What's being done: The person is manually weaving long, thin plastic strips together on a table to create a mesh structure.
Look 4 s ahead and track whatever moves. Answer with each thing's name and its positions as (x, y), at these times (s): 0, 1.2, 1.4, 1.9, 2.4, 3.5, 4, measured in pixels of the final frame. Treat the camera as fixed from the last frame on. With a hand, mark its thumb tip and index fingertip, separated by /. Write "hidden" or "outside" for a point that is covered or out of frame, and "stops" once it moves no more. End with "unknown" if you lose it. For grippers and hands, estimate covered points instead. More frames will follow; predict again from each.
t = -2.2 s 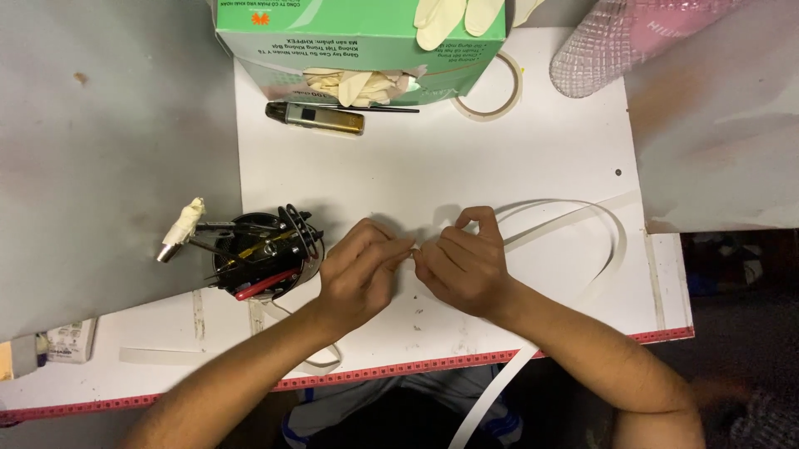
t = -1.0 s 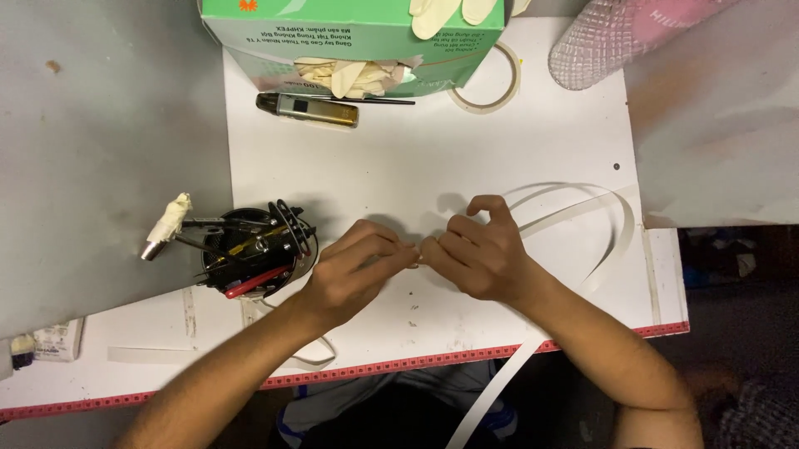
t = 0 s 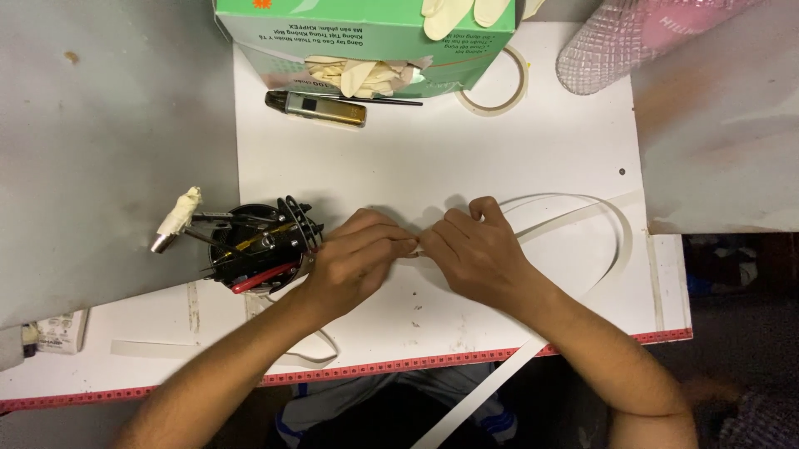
left hand: (410, 237)/(415, 253) (415, 260)/(413, 269) (416, 260)/(413, 272) (413, 258)/(411, 276) (418, 265)/(408, 288) (416, 261)/(417, 269) (408, 251)/(419, 272)
right hand: (417, 241)/(433, 244) (415, 269)/(425, 277) (414, 264)/(424, 270) (421, 256)/(419, 260) (434, 248)/(424, 271) (430, 249)/(427, 267) (433, 247)/(427, 265)

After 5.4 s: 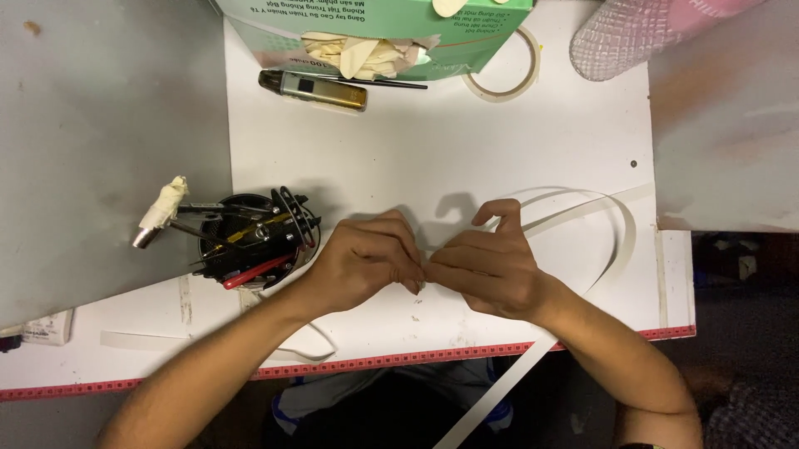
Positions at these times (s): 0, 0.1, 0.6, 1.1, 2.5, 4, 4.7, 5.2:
long white plastic strip: (627, 237) (627, 237) (622, 240) (620, 238) (617, 240) (617, 242) (614, 242) (609, 239)
left hand: (423, 264)/(421, 288) (423, 264)/(421, 287) (432, 280)/(424, 288) (431, 279)/(419, 281) (432, 267)/(428, 264) (413, 246)/(415, 259) (400, 229)/(422, 243) (401, 229)/(407, 241)
right hand: (432, 257)/(426, 277) (431, 254)/(426, 276) (431, 259)/(427, 281) (443, 278)/(427, 284) (421, 251)/(439, 254) (440, 253)/(420, 258) (438, 234)/(421, 245) (422, 232)/(423, 235)

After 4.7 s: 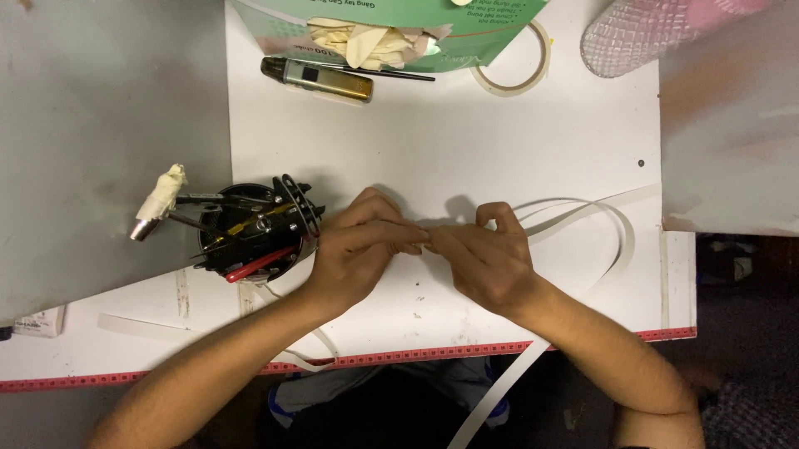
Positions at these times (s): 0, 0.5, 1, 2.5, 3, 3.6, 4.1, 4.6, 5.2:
long white plastic strip: (627, 242) (620, 239) (621, 243) (634, 236) (644, 239) (629, 237) (646, 239) (615, 251) (610, 256)
left hand: (406, 224)/(428, 239) (406, 225)/(413, 236) (415, 233)/(416, 246) (416, 225)/(433, 200) (407, 208)/(400, 179) (409, 216)/(428, 202) (381, 200)/(403, 213) (423, 218)/(434, 209) (424, 217)/(429, 200)
right hand: (445, 231)/(426, 242) (428, 228)/(429, 231) (416, 244)/(425, 244) (457, 199)/(448, 201) (478, 186)/(481, 190) (453, 203)/(460, 208) (494, 171)/(491, 176) (422, 232)/(427, 240) (410, 240)/(416, 240)

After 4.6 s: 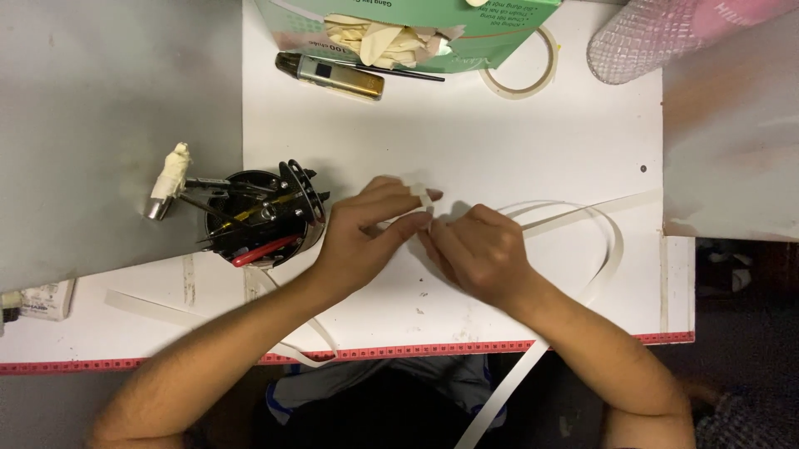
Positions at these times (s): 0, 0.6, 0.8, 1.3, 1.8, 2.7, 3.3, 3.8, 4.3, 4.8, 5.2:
long white plastic strip: (615, 247) (610, 253) (605, 256) (587, 255) (577, 264) (574, 264) (565, 274) (554, 282) (550, 284) stops
left hand: (429, 211)/(441, 202) (429, 211)/(435, 194) (426, 213)/(431, 191) (422, 210)/(439, 191) (423, 224)/(440, 225) (427, 226)/(441, 231) (438, 234)/(444, 233) (432, 231)/(423, 237) (430, 229)/(421, 230) (436, 247)/(430, 242) (440, 257)/(420, 252)
right hand: (427, 225)/(431, 234) (414, 234)/(421, 234) (409, 238)/(421, 226) (452, 196)/(452, 205) (438, 216)/(436, 227) (442, 223)/(440, 219) (443, 212)/(447, 215) (435, 219)/(437, 223) (435, 224)/(438, 223) (431, 238)/(437, 240) (428, 245)/(434, 247)

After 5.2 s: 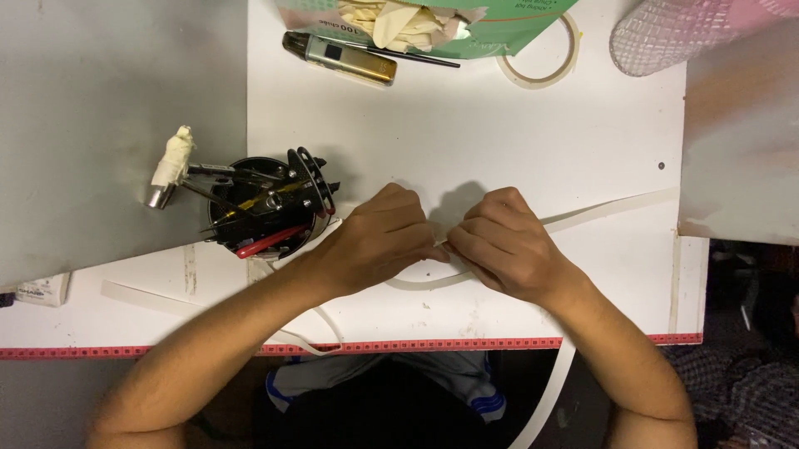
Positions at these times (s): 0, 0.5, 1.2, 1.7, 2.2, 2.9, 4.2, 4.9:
long white plastic strip: (562, 287) (568, 279) (579, 279) (569, 274) (564, 274) (564, 275) (570, 273) (575, 268)
left hand: (451, 254)/(431, 249) (445, 228)/(445, 220) (445, 227)/(462, 222) (435, 217)/(447, 229) (432, 224)/(442, 237) (429, 214)/(434, 224) (431, 212)/(448, 196) (430, 224)/(450, 209)
right hand: (438, 241)/(444, 243) (472, 208)/(470, 213) (458, 220)/(445, 226) (449, 223)/(442, 236) (444, 226)/(445, 234) (448, 219)/(442, 215) (450, 221)/(447, 226) (448, 219)/(444, 225)

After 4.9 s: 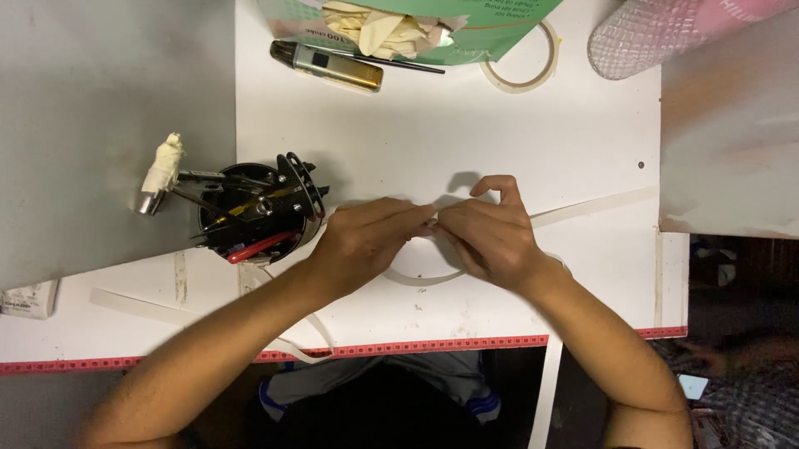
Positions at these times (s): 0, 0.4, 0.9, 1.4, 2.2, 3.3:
left hand: (420, 226)/(439, 210) (419, 226)/(437, 214) (415, 225)/(439, 221) (416, 224)/(434, 226) (416, 204)/(431, 190) (424, 214)/(444, 202)
right hand: (437, 220)/(434, 226) (440, 226)/(435, 227) (435, 227)/(439, 215) (432, 225)/(434, 233) (447, 214)/(453, 203) (451, 204)/(441, 203)

